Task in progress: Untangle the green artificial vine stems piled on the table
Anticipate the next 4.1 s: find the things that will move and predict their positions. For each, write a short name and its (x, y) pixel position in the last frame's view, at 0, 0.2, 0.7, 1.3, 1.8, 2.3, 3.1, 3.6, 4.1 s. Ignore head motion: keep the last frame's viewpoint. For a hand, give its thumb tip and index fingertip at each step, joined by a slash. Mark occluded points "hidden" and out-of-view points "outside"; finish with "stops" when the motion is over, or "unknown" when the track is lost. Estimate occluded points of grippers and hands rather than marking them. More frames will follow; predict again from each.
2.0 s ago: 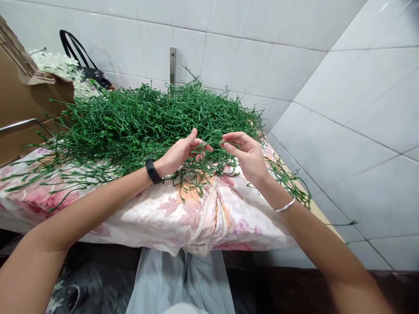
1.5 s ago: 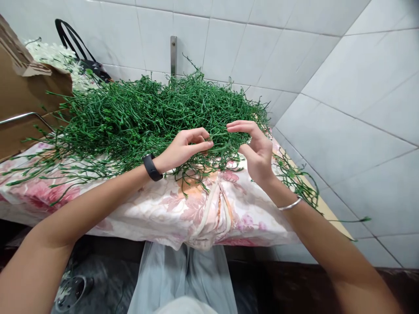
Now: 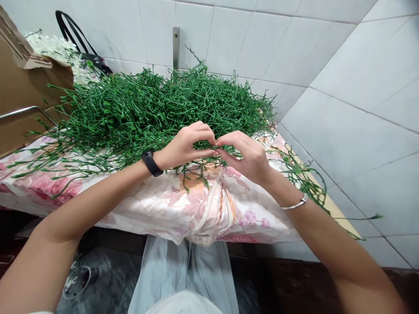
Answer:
left hand: (218, 153)/(214, 149) (216, 151)/(210, 151) (221, 151)/(217, 150) (222, 146)/(217, 152) (209, 150)/(218, 142) (213, 146)/(226, 128) (214, 143)/(214, 138) (217, 151)/(213, 149) (218, 152)/(216, 149)
right hand: (221, 150)/(219, 147) (221, 151)/(217, 148) (225, 147)/(221, 144) (230, 143)/(220, 146) (260, 120)/(261, 146) (233, 137)/(226, 132) (228, 148)/(236, 148) (224, 153)/(228, 152) (220, 156)/(224, 153)

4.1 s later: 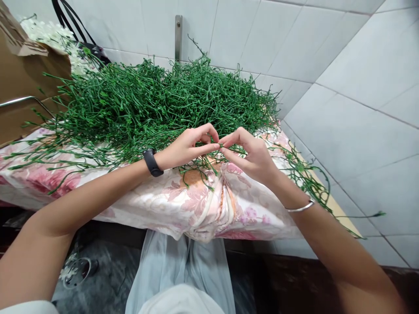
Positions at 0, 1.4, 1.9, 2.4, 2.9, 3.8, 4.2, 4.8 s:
green artificial vine stem: (220, 145) (229, 146) (230, 145) (229, 139) (229, 139) (229, 138) (229, 138) (236, 138)
left hand: (221, 147)/(219, 144) (226, 150)/(228, 150) (229, 150)/(229, 156) (228, 141)/(227, 144) (222, 143)/(226, 145) (203, 142)/(218, 131) (211, 145)/(224, 119) (219, 151)/(226, 119)
right hand: (222, 151)/(227, 149) (233, 138)/(249, 129) (236, 136)/(256, 132) (233, 131)/(256, 132) (238, 127)/(262, 132) (233, 133)/(230, 129) (241, 132)/(233, 132) (245, 139)/(223, 136)

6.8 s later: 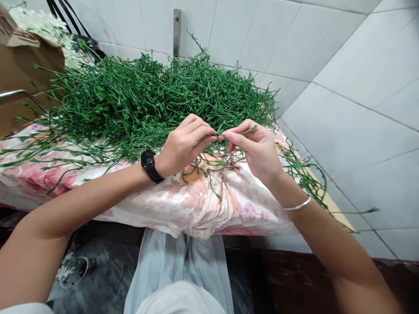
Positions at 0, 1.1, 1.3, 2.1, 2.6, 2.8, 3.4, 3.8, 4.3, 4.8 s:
green artificial vine stem: (234, 135) (237, 141) (236, 141) (263, 116) (274, 113) (268, 114) (233, 128) (233, 129) (235, 129) (240, 130)
left hand: (216, 139)/(215, 137) (220, 148)/(213, 147) (221, 149)/(209, 150) (223, 155)/(214, 155) (217, 137)/(215, 136) (226, 160)/(220, 151) (228, 136)/(221, 137) (227, 136)/(221, 144) (226, 138)/(217, 143) (226, 141)/(222, 150)
right hand: (229, 134)/(234, 137) (222, 141)/(224, 145) (219, 144)/(222, 147) (252, 111)/(251, 123) (273, 104)/(263, 112) (269, 108)/(256, 113) (229, 125)/(230, 128) (236, 123)/(233, 130) (236, 120)/(236, 128) (243, 113)/(243, 127)

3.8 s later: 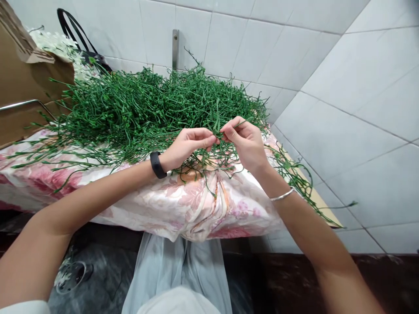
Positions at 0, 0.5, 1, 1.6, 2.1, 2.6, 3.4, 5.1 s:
green artificial vine stem: (224, 132) (226, 132) (230, 132) (252, 121) (235, 126) hidden hidden hidden
thin green artificial vine stem: hidden hidden hidden hidden (208, 137) (210, 136) (214, 144) (227, 134)
left hand: (218, 138)/(214, 145) (218, 140)/(211, 145) (218, 143)/(216, 151) (213, 141)/(213, 148) (211, 133)/(211, 137) (210, 136)/(202, 145) (216, 147)/(209, 150) (211, 140)/(204, 143)
right hand: (226, 127)/(224, 133) (225, 124)/(226, 131) (232, 118)/(233, 130) (256, 109)/(252, 120) (228, 129)/(228, 120) (237, 122)/(244, 133) (216, 142)/(216, 145) (249, 117)/(244, 119)

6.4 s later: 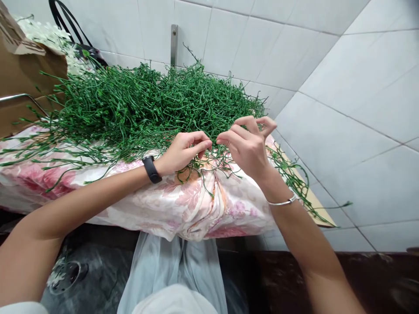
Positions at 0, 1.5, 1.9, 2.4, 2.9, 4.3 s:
thin green artificial vine stem: (214, 144) (208, 137) (204, 135) (213, 145) (211, 147) (222, 127)
left hand: (214, 142)/(210, 150) (200, 125)/(203, 132) (203, 125)/(207, 131) (214, 149)/(207, 148) (211, 150)/(204, 153) (198, 130)/(194, 138)
right hand: (221, 136)/(219, 142) (225, 136)/(221, 141) (213, 146)/(211, 134) (219, 140)/(221, 143) (218, 143)/(215, 146) (254, 117)/(250, 121)

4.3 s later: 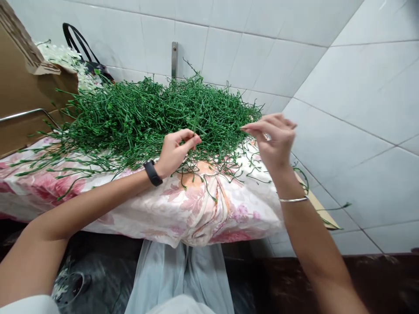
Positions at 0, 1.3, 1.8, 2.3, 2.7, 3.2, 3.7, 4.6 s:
thin green artificial vine stem: (221, 134) (210, 149) (210, 152) (214, 155) (214, 157) (217, 160) (219, 150) (208, 160)
left hand: (199, 138)/(196, 146) (212, 151)/(209, 152) (211, 155)/(207, 158) (211, 156)/(207, 158) (212, 158)/(208, 160) (214, 162)/(210, 165) (210, 149)/(208, 150) (213, 168)/(210, 168)
right hand: (250, 124)/(247, 128) (212, 150)/(214, 151) (220, 148)/(216, 153) (227, 144)/(221, 154) (224, 147)/(221, 156) (223, 155)/(221, 162) (236, 146)/(231, 148) (208, 161)/(207, 156)

